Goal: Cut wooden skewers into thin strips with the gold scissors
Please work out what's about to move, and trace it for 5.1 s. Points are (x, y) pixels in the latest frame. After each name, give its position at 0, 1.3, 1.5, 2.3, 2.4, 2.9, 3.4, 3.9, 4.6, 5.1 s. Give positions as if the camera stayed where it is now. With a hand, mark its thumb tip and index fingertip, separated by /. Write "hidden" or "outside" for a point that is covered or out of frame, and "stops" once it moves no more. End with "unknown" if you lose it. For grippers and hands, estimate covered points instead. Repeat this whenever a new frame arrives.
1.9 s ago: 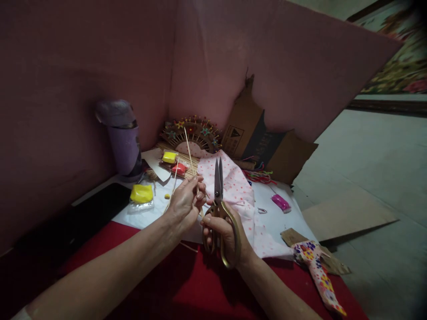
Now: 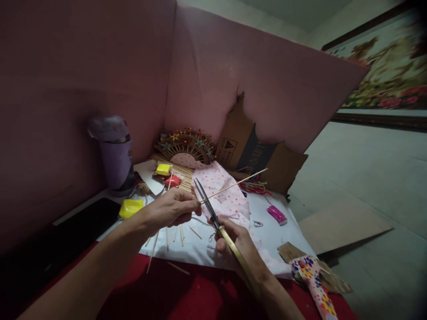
gold-handled scissors: (217, 223) (220, 222) (222, 223) (222, 223) (222, 223) (225, 226) (219, 233) (202, 236) stops
wooden skewer: (220, 192) (223, 192) (224, 192) (224, 194) (224, 194) (215, 180) (204, 155) (227, 182) (217, 205) (214, 198)
left hand: (204, 205)/(202, 217) (197, 202)/(193, 210) (198, 203)/(196, 210) (195, 207)/(199, 209) (195, 207)/(198, 211) (193, 196)/(192, 201) (195, 179)/(196, 187) (210, 198)/(206, 213) (210, 210)/(203, 216) (209, 202)/(203, 217)
right hand: (215, 243)/(210, 232) (220, 230)/(211, 225) (215, 233)/(213, 227) (209, 235)/(214, 228) (210, 234)/(213, 227) (215, 240)/(219, 227) (218, 258)/(226, 231) (232, 207)/(223, 193) (224, 206)/(223, 207) (219, 203)/(219, 207)

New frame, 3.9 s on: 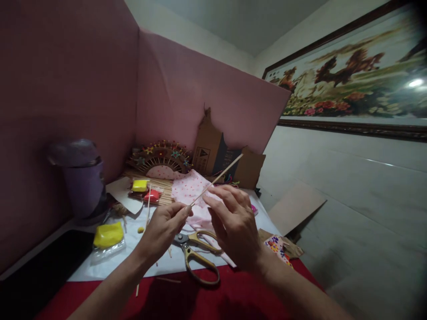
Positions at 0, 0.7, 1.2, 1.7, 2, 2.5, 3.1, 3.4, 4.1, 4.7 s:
gold-handled scissors: (187, 244) (187, 244) (187, 244) (187, 244) (187, 244) (187, 244) (187, 244) (190, 243) (187, 245) (195, 235)
wooden skewer: (206, 190) (200, 212) (196, 206) (180, 234) (184, 233) (182, 232) (174, 210) (156, 186) (151, 193) (159, 204)
left hand: (193, 207)/(191, 222) (194, 218)/(189, 225) (193, 211)/(189, 226) (194, 210)/(194, 215) (193, 213)/(193, 215) (186, 209)/(186, 210) (176, 194)/(172, 197) (159, 178)/(154, 180) (155, 187)/(150, 187) (163, 191)/(157, 192)
right hand: (212, 211)/(204, 201) (205, 212)/(205, 213) (201, 210)/(202, 213) (219, 219)/(210, 220) (191, 262)/(185, 261) (190, 261)/(180, 260) (194, 229)/(193, 237) (197, 239)/(197, 243) (204, 254)/(199, 240) (205, 243)/(203, 240)

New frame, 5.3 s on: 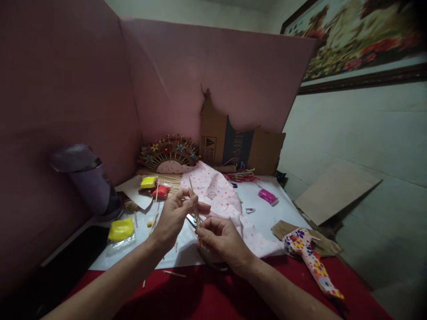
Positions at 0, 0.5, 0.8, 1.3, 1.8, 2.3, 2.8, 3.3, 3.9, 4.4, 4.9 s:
wooden skewer: (195, 209) (196, 214) (195, 220) (195, 222) (196, 219) (197, 218) (178, 212) (172, 230) stops
woven fan with clay flowers: (170, 156) (170, 156) (170, 156) (170, 156) (170, 156) (170, 156) (170, 156) (170, 156) (170, 156) (168, 152) (164, 140)
left hand: (199, 195)/(197, 199) (196, 201)/(197, 209) (196, 206)/(199, 214) (197, 209)/(197, 219) (199, 212)/(198, 221) (201, 217)/(202, 222) (182, 198)/(178, 208) (170, 182)/(167, 179) (169, 153)/(170, 154) (170, 150)/(171, 151) (159, 145)/(157, 144)
right hand: (196, 228)/(200, 236) (197, 228)/(202, 238) (195, 230)/(201, 241) (195, 229)/(200, 239) (196, 229)/(200, 240) (197, 229)/(196, 239) (196, 230)/(197, 242) (200, 232)/(196, 239) (200, 232)/(197, 221) stops

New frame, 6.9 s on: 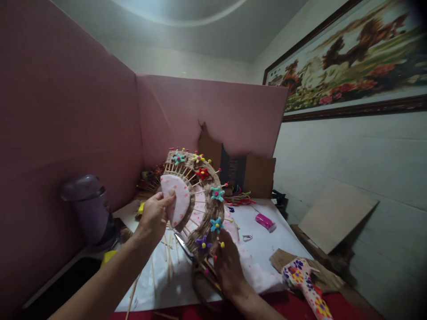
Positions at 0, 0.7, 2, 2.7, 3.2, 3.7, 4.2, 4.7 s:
woven fan with clay flowers: (190, 197) (200, 224) (198, 230) (192, 235) (186, 238) (180, 240) (205, 214) (187, 212)
left hand: (178, 193)/(174, 193) (186, 229)/(178, 220) (184, 234)/(177, 222) (180, 233)/(175, 226) unknown
right hand: (219, 239)/(212, 236) (211, 247)/(211, 220) (210, 249)/(208, 223) (251, 239)/(231, 220) (219, 226)/(216, 221) (215, 233)/(211, 229) (230, 221)/(229, 219) (240, 223)/(238, 225)

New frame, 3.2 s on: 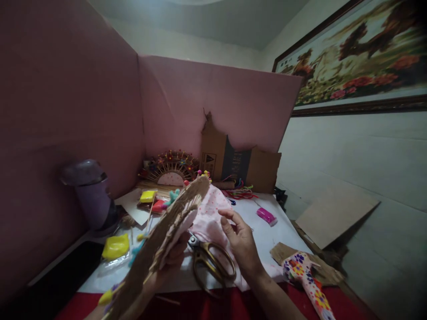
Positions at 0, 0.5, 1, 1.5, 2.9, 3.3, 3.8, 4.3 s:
woven fan with clay flowers: (189, 228) (183, 230) (206, 204) (189, 202) (205, 220) stops
right hand: (223, 217)/(219, 212) (219, 224)/(214, 220) (234, 213)/(232, 210) (243, 215)/(240, 218) (217, 227)/(216, 205) (225, 215)/(223, 197) (232, 189)/(229, 190) (232, 188)/(230, 190)

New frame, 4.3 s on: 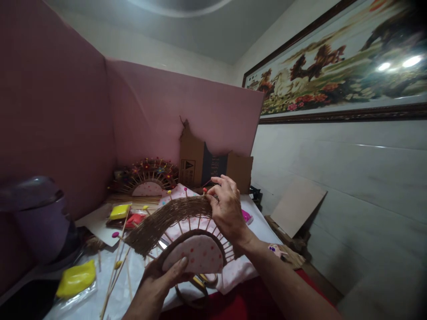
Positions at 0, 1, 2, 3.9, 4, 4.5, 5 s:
woven fan with clay flowers: (188, 231) (190, 234) (195, 226) (145, 182) stops
pink dotted cloth: (193, 233) (193, 233) (193, 233) (193, 233) (185, 226) (194, 217) (206, 224)
left hand: (187, 254)/(187, 239) (188, 257)/(193, 239) (173, 246)/(179, 241) (170, 244)/(175, 255) (173, 245)/(175, 258) (177, 248)/(176, 255) (169, 241)/(167, 238)
right hand: (210, 195)/(208, 197) (202, 198)/(195, 200) (223, 251)/(221, 255) (165, 187)/(166, 188) (170, 194)/(174, 192) (198, 191)/(197, 193) (212, 198)/(210, 201)

